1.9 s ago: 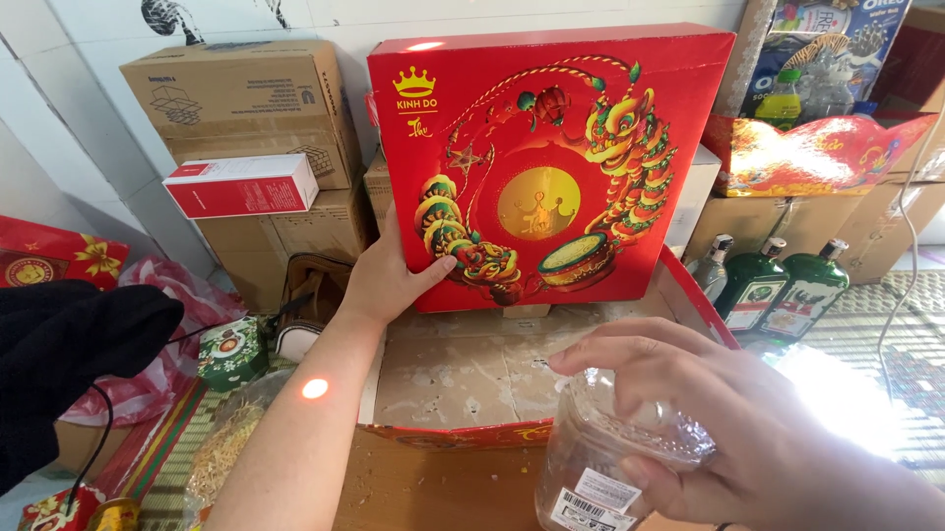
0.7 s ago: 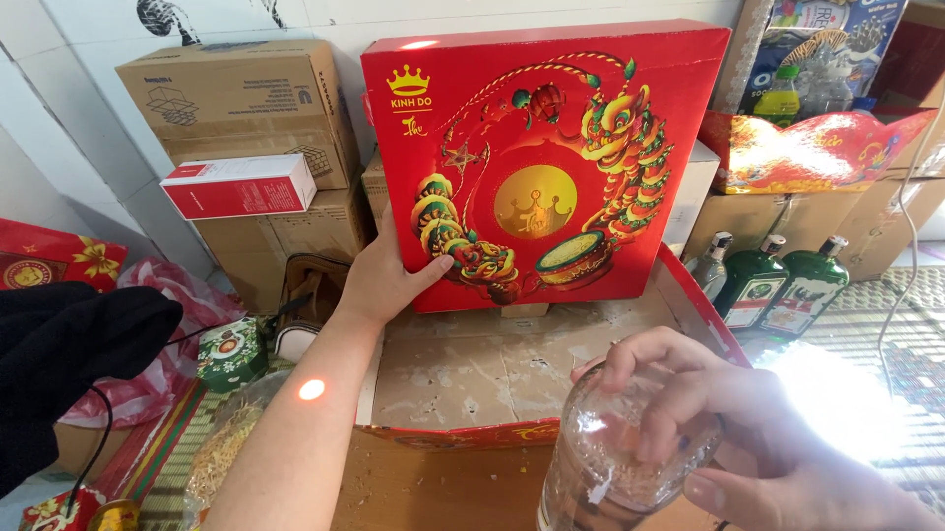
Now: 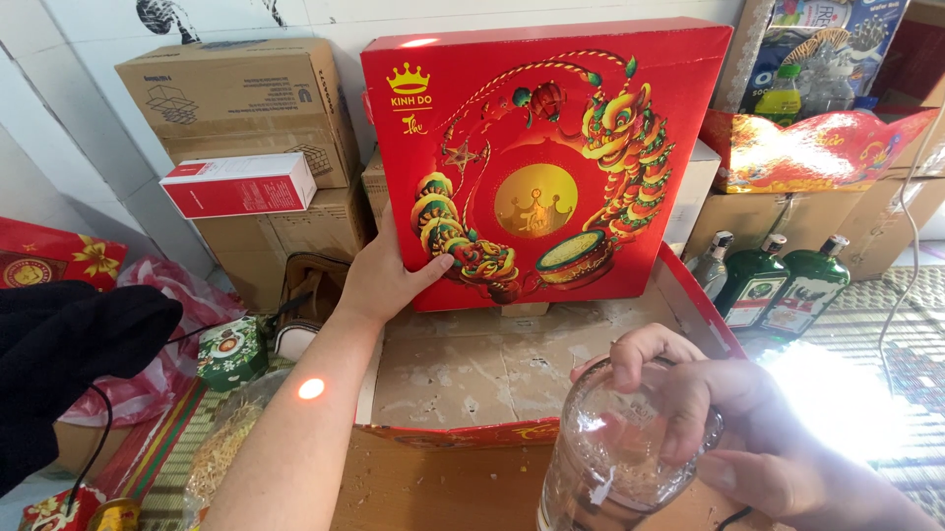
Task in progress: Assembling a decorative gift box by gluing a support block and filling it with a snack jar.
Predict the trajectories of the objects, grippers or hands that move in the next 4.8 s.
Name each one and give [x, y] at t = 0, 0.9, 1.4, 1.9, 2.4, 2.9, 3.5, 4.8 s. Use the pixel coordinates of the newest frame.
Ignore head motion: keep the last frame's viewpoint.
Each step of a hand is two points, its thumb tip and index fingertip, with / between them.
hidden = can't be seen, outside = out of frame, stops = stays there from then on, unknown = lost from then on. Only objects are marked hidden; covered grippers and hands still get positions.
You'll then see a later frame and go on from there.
right hand: [699, 466]/[683, 461] [697, 473]/[707, 462] [698, 472]/[684, 445] [670, 488]/[605, 456] [641, 502]/[623, 474] [631, 490]/[622, 473] [637, 481]/[615, 459] [616, 472]/[617, 441]

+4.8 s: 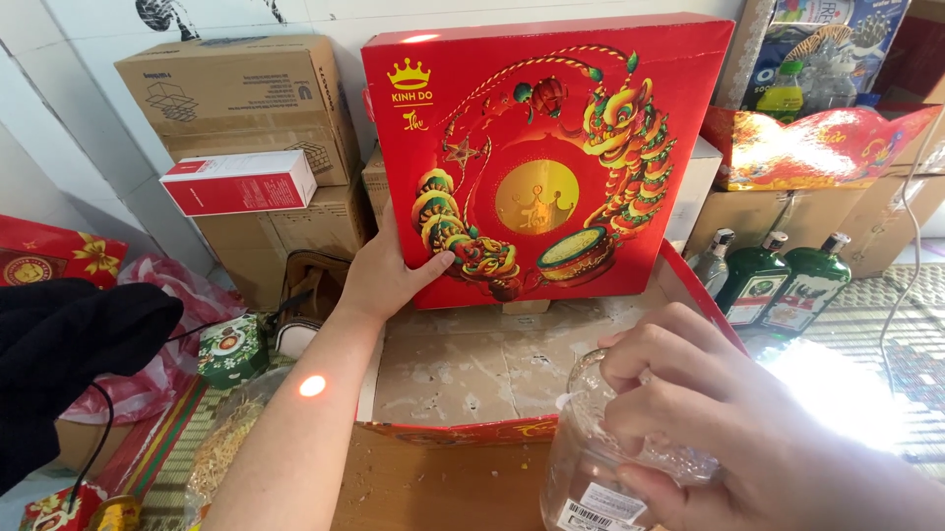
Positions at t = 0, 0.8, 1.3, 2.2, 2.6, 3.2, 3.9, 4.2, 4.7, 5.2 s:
right hand: [618, 469]/[619, 438] [612, 458]/[616, 438] [609, 459]/[650, 443] [589, 471]/[613, 443] [592, 466]/[611, 441] [596, 467]/[640, 446] [586, 469]/[623, 442] [586, 466]/[617, 450] [590, 471]/[649, 471] [584, 471]/[646, 454]

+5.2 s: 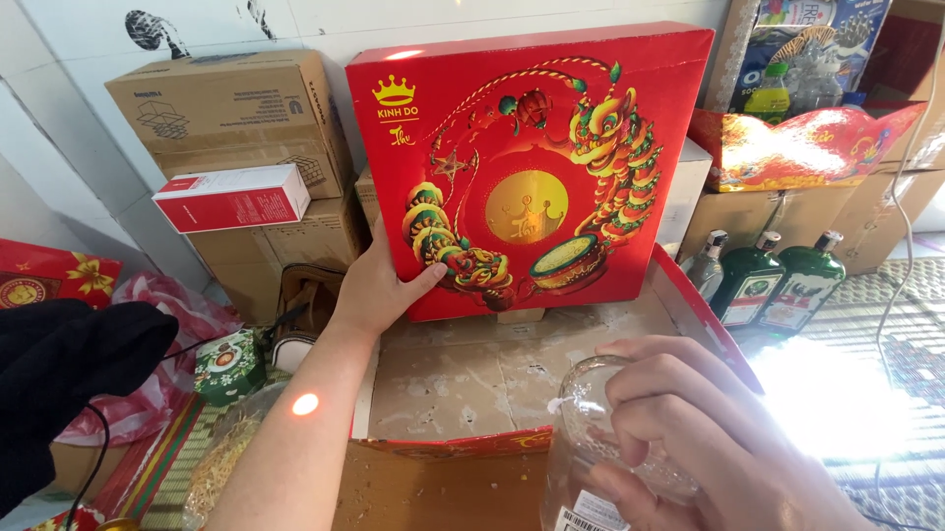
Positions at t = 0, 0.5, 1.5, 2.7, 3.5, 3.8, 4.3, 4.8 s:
right hand: [579, 481]/[640, 462] [589, 479]/[645, 478] [648, 503]/[643, 479] [666, 454]/[649, 440] [674, 431]/[648, 428] [679, 430]/[657, 441] [687, 430]/[660, 441] [632, 478]/[633, 421]

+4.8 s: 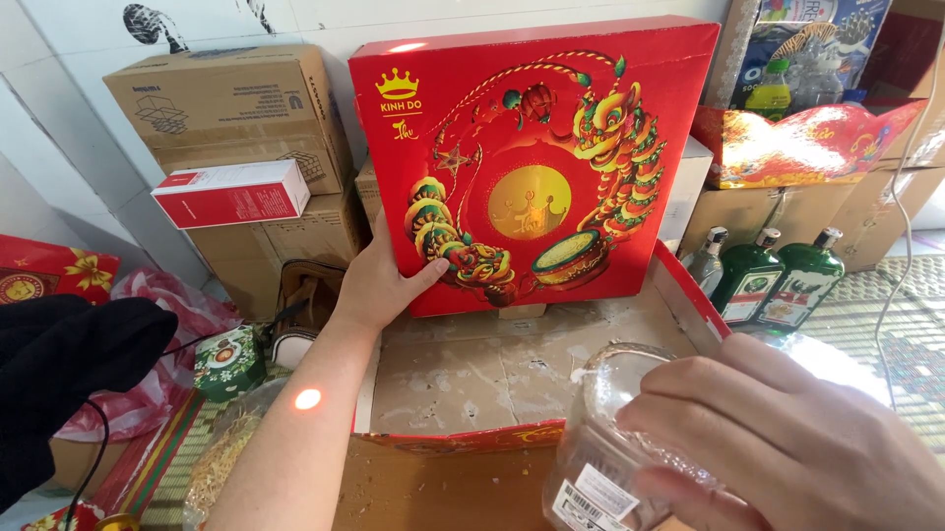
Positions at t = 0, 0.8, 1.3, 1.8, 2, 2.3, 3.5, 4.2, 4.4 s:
clear plastic jar with barcode label: [623, 444] [641, 470] [624, 460] [616, 454] [617, 453] stops
right hand: [636, 473]/[636, 417] [655, 523]/[618, 465] [586, 511]/[580, 427] [566, 471]/[581, 408] [566, 462]/[585, 410] [568, 442]/[582, 414] [585, 432]/[596, 384] [587, 432]/[613, 418] [586, 430]/[653, 408]

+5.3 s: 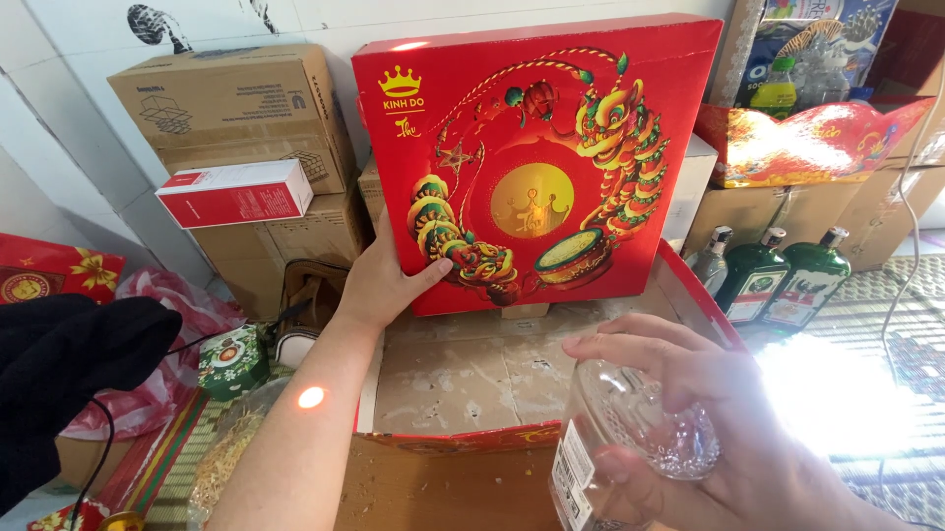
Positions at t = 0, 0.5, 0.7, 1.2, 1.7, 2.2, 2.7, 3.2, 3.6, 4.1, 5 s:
right hand: [610, 446]/[669, 412] [602, 455]/[588, 426] [605, 468]/[614, 420] [613, 456]/[612, 419] [616, 483]/[613, 437] [622, 478]/[616, 415] [614, 512]/[599, 330] [627, 470]/[590, 347] [623, 482]/[589, 311] [623, 466]/[587, 356] [629, 472]/[586, 364]

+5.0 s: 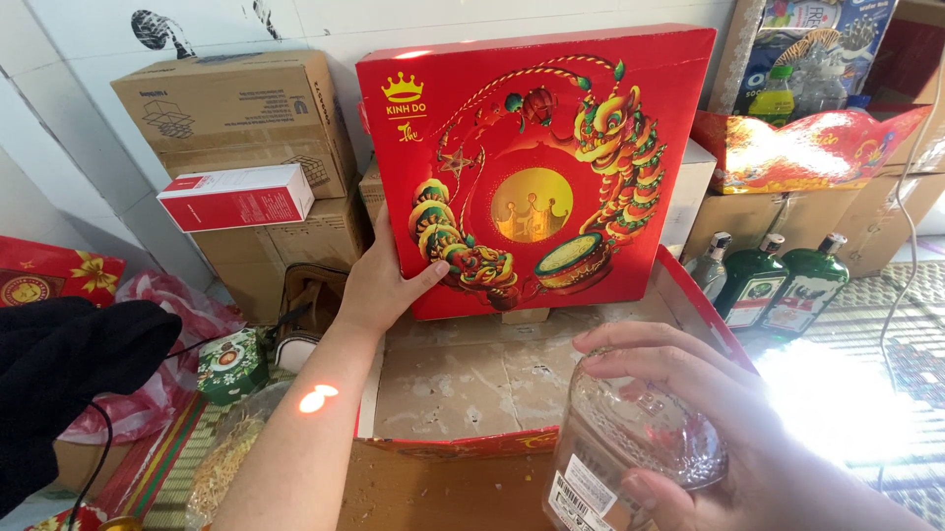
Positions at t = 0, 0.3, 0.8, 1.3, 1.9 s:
clear plastic jar with barcode label: [631, 450] [632, 453] [624, 451] [622, 464] [633, 486]
left hand: [446, 261]/[397, 194] [440, 253]/[393, 189] [389, 231]/[344, 186] [468, 294]/[460, 255] [586, 384]/[601, 361]
right hand: [627, 477]/[584, 370] [623, 476]/[588, 359] [600, 479]/[602, 322] [616, 493]/[579, 357] [624, 506]/[580, 381]

